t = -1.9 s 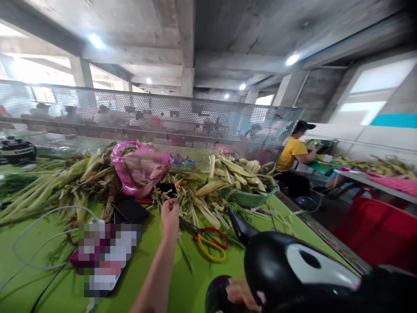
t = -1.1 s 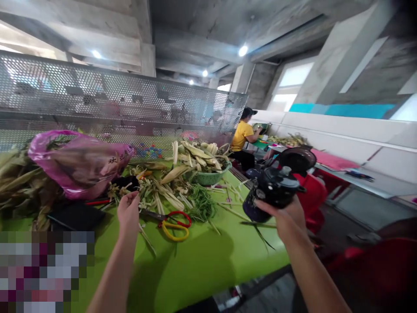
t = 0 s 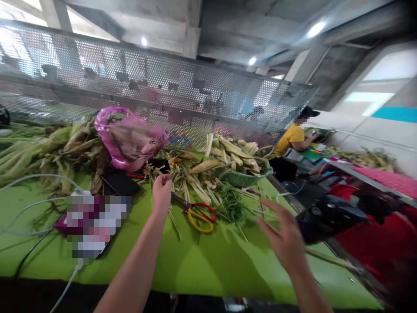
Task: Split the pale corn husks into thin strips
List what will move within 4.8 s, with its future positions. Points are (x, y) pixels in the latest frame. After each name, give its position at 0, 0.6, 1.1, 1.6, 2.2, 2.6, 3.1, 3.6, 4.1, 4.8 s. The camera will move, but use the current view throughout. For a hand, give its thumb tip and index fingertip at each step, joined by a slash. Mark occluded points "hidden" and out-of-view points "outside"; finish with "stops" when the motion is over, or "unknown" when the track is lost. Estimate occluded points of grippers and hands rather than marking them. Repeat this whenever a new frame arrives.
pale corn husk: hidden hidden (195, 183) (197, 182) (195, 166) (207, 163) (210, 166) (210, 169) (210, 169) (268, 181)
left hand: (171, 179)/(170, 177) (186, 190)/(188, 192) (192, 201)/(189, 208) (182, 193)/(183, 187) (218, 180)/(211, 177) (203, 186)/(203, 186) (205, 187)/(203, 189) (204, 186)/(202, 189) (200, 184)/(197, 188) (192, 181)/(189, 185)
right hand: (259, 219)/(261, 202) (224, 192)/(222, 187) (207, 192)/(204, 190) (208, 188)/(208, 191) (215, 185)/(215, 186) (207, 187)/(208, 184) (208, 188)/(208, 189) (207, 188)/(205, 189) (209, 188)/(208, 188) (248, 182)/(248, 181)

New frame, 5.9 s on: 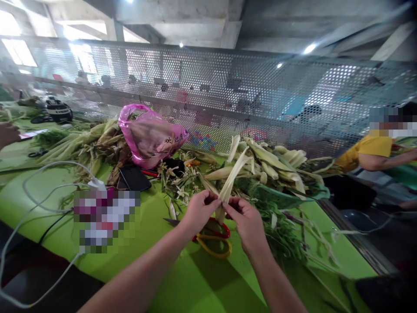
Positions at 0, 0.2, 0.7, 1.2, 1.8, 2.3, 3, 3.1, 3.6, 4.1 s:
pale corn husk: (231, 177) (234, 179) (269, 186) (251, 181) (233, 177) (213, 176) (200, 176) (197, 174) (186, 166) (201, 176)
pale corn husk: (219, 201) (219, 201) (219, 201) (219, 201) (219, 201) hidden hidden hidden (215, 194) (204, 182)
left hand: (221, 200)/(219, 203) (221, 200)/(217, 203) (211, 190)/(205, 196) (206, 188)/(201, 192) (224, 201)/(225, 202) (218, 195)/(214, 198) (210, 185)/(212, 189) (205, 182)/(205, 187) (202, 180)/(195, 186) (218, 194)/(213, 195)
right hand: (224, 202)/(224, 202) (223, 203)/(223, 204) (239, 208)/(237, 204) unknown

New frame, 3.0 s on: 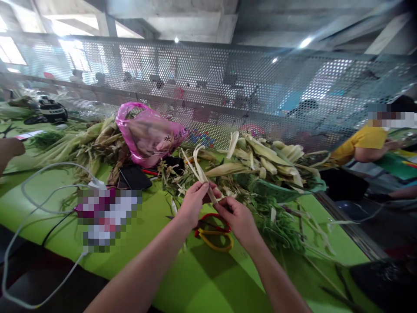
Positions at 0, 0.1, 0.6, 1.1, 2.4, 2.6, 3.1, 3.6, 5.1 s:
pale corn husk: (201, 173) (198, 172) (186, 164) (202, 173) (218, 173) (222, 176) (205, 169) (210, 174) (178, 160)
pale corn husk: hidden hidden (216, 190) (205, 179) (206, 174) (209, 175) (222, 178) (216, 180) hidden
left hand: (211, 182)/(213, 186) (206, 179)/(206, 184) (203, 177)/(196, 184) (219, 190)/(215, 192) (210, 192)/(209, 192) (217, 194)/(215, 197) (218, 189)/(217, 190) (225, 195)/(219, 194) (191, 172)/(185, 166)
right hand: (215, 203)/(219, 211) (219, 202)/(222, 210) (225, 204)/(226, 200) (217, 201)/(222, 195) (220, 201)/(221, 199) (221, 199)/(222, 198) (235, 197)/(237, 192) (218, 202)/(222, 205) (240, 188)/(239, 191)

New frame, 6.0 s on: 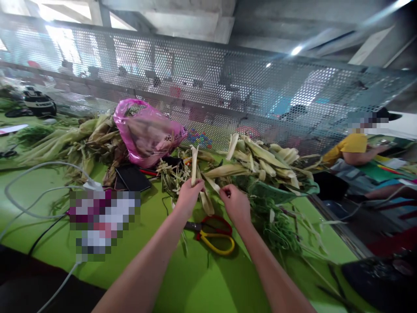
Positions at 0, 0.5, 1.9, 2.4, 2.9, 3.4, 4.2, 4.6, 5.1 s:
pale corn husk: (194, 166) (203, 168) (209, 170) (211, 172) (212, 173) (208, 171) (218, 175) (214, 175) (210, 172)
short pale corn husk: (213, 183) (211, 178) (219, 179) (218, 180) (217, 181) (219, 179) (230, 182) (234, 186) (229, 184)
left hand: (205, 182)/(205, 184) (215, 188)/(212, 189) (217, 190)/(215, 191) (220, 191)/(218, 191) (220, 193)/(218, 193) (215, 191)/(213, 192) (223, 195)/(222, 197) (226, 196)/(224, 201) (225, 194)/(217, 194)

